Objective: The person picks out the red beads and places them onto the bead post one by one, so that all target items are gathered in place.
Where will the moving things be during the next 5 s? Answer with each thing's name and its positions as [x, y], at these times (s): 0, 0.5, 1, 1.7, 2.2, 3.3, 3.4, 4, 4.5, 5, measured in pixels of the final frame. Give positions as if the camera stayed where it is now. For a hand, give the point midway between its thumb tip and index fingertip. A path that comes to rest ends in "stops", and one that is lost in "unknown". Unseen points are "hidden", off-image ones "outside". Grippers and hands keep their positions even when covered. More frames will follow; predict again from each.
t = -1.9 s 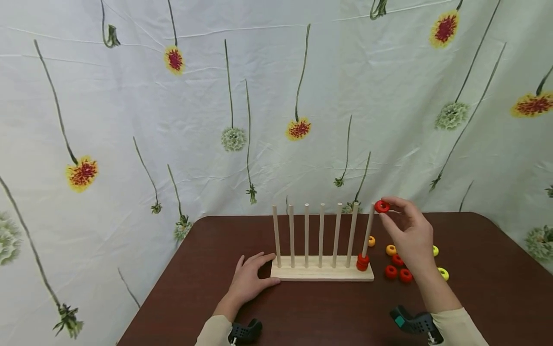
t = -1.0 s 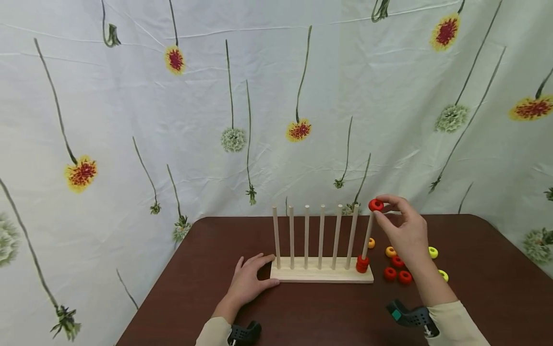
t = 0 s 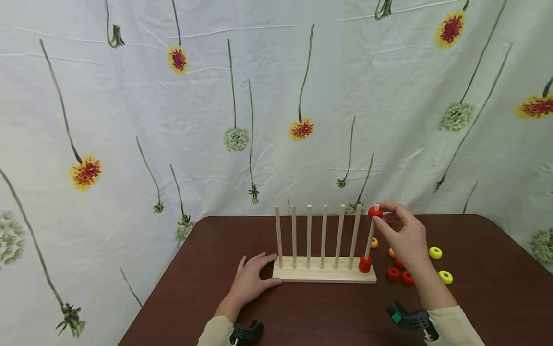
red bead: [375, 212] [375, 216] [373, 221] [371, 231] [369, 241] [366, 254] stops
right hand: [364, 211] [364, 214] [362, 218] [359, 230] [355, 242] [352, 255] [352, 256] [353, 258] [363, 252] [376, 251]

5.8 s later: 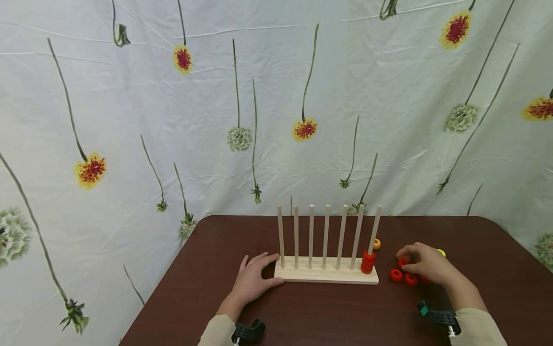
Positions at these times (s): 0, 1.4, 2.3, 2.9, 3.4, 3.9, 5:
red bead: [403, 261] [397, 251] [393, 224] [393, 210] [393, 206] [386, 205] [380, 206]
right hand: [388, 262] [383, 250] [378, 221] [381, 210] [380, 206] [375, 205] [370, 205]

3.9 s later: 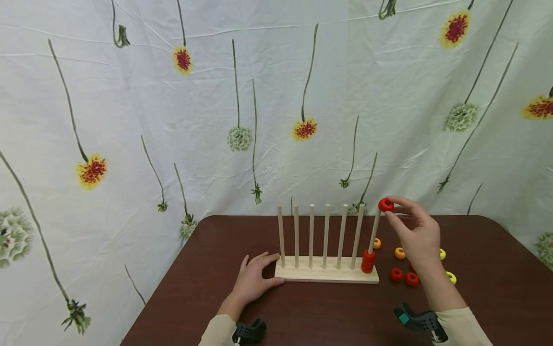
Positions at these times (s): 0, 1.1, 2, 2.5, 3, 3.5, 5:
red bead: [386, 205] [380, 205] [378, 215] [377, 219] [376, 226] [373, 234] [370, 250]
right hand: [375, 204] [370, 204] [366, 211] [362, 217] [362, 226] [359, 233] [355, 250]

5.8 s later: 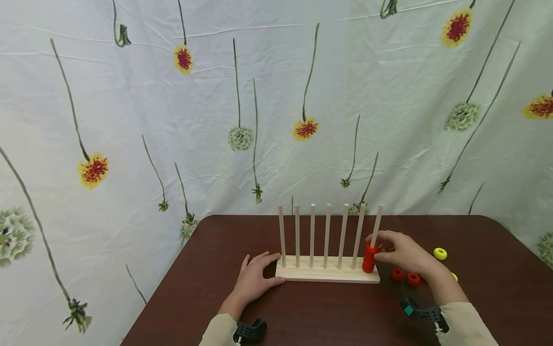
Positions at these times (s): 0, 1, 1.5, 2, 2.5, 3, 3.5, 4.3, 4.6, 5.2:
red bead: [416, 266] [416, 266] [416, 266] [416, 266] [416, 264] [414, 264] [410, 254] [407, 231] [407, 223] [403, 215]
right hand: [358, 250] [388, 253] [399, 258] [401, 261] [400, 262] [398, 262] [394, 254] [388, 230] [390, 222] [391, 212]

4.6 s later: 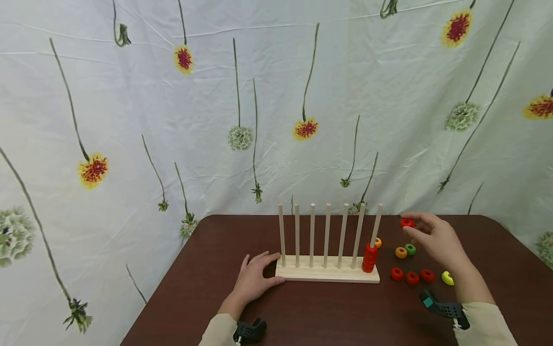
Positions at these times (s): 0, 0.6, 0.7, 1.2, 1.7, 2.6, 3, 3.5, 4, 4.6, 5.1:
red bead: [407, 223] [403, 215] [403, 213] [398, 207] [394, 202] [386, 203] [384, 203] [382, 203] [382, 205] [379, 212] [378, 220]
right hand: [390, 221] [391, 212] [390, 210] [385, 205] [382, 201] [376, 202] [374, 201] [372, 202] [370, 203] [367, 210] [365, 217]

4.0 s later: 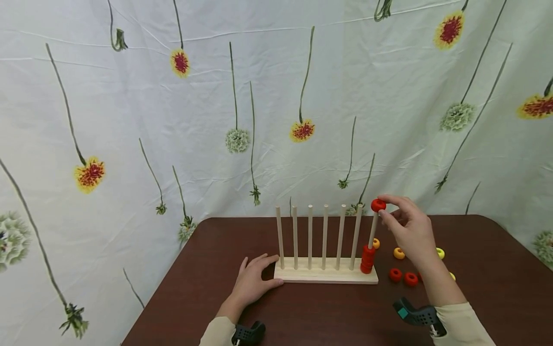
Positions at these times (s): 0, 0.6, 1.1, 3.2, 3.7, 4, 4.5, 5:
red bead: [378, 206] [376, 213] [375, 220] [370, 244] stops
right hand: [367, 204] [364, 211] [363, 217] [356, 244] [356, 247] [357, 249] [374, 260] [379, 273]

